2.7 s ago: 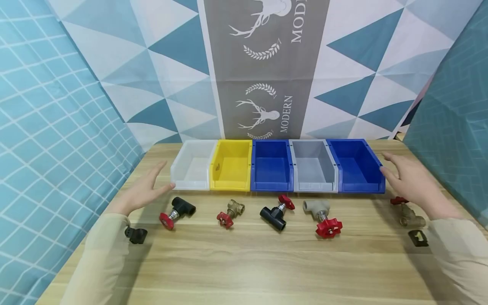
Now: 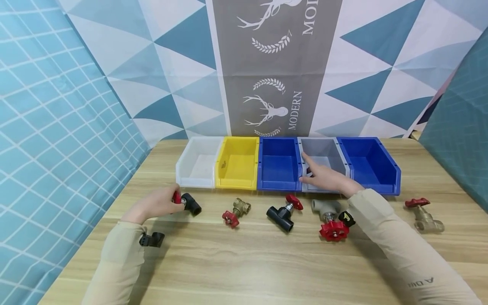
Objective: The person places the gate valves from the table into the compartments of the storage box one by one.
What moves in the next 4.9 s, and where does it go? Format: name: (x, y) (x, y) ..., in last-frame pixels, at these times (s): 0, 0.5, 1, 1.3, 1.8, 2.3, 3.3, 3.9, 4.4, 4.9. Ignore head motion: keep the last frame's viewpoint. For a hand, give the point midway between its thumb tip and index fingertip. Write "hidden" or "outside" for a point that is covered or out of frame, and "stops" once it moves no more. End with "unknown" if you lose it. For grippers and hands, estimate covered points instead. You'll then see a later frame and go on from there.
black gate valve with red handwheel: (185, 202) (188, 202) (192, 192) (190, 178) (195, 167) (198, 164) (201, 166) (203, 166) stops
left hand: (174, 205) (178, 201) (184, 191) (185, 181) (188, 168) (187, 160) (192, 165) (196, 167) (197, 169) (198, 173)

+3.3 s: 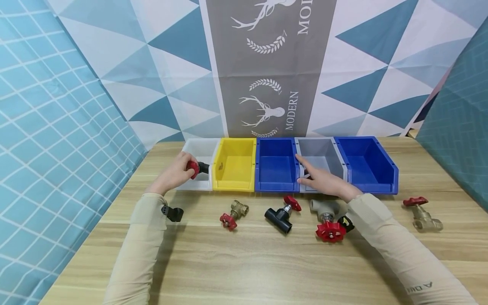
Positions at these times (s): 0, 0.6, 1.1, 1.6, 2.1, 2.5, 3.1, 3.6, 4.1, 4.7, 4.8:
left hand: (188, 168) (192, 169) (193, 171) (195, 176) (195, 176) (195, 177) (194, 177) (193, 180) (194, 181) (212, 188) (217, 192)

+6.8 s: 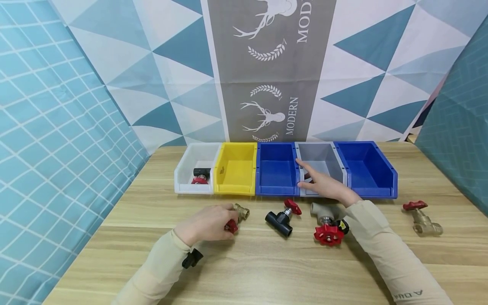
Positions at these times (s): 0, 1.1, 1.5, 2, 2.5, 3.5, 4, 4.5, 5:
left hand: (230, 235) (232, 238) (230, 236) (228, 232) (232, 228) (238, 221) (240, 219) (241, 219) (243, 216)

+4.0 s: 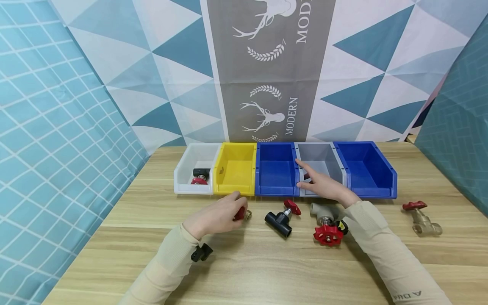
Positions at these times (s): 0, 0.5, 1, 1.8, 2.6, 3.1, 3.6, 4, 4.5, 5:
small brass gate valve with red handwheel: (242, 213) (242, 214) (243, 212) (240, 203) (236, 186) (232, 179) (233, 175) stops
left hand: (239, 220) (240, 219) (243, 216) (236, 208) (232, 190) (231, 182) (232, 177) stops

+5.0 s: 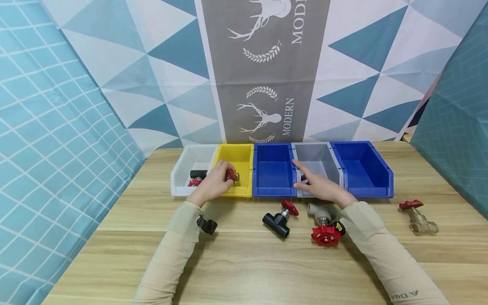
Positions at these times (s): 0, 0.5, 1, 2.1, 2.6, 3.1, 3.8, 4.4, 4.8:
left hand: (228, 177) (229, 176) (229, 179) (232, 182) (231, 183) (232, 184) (248, 191) (273, 216) (277, 226)

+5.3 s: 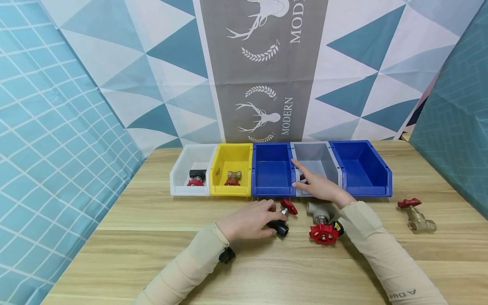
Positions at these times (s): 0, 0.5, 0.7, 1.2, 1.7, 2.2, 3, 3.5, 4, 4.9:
black gate valve with red handwheel: (281, 219) (282, 218) (282, 218) (281, 218) (282, 219) (283, 218) (279, 199) (276, 186) (277, 179) (276, 173)
left hand: (278, 229) (279, 233) (279, 234) (279, 236) (280, 236) (280, 234) (278, 212) (276, 197) (278, 188) (278, 179)

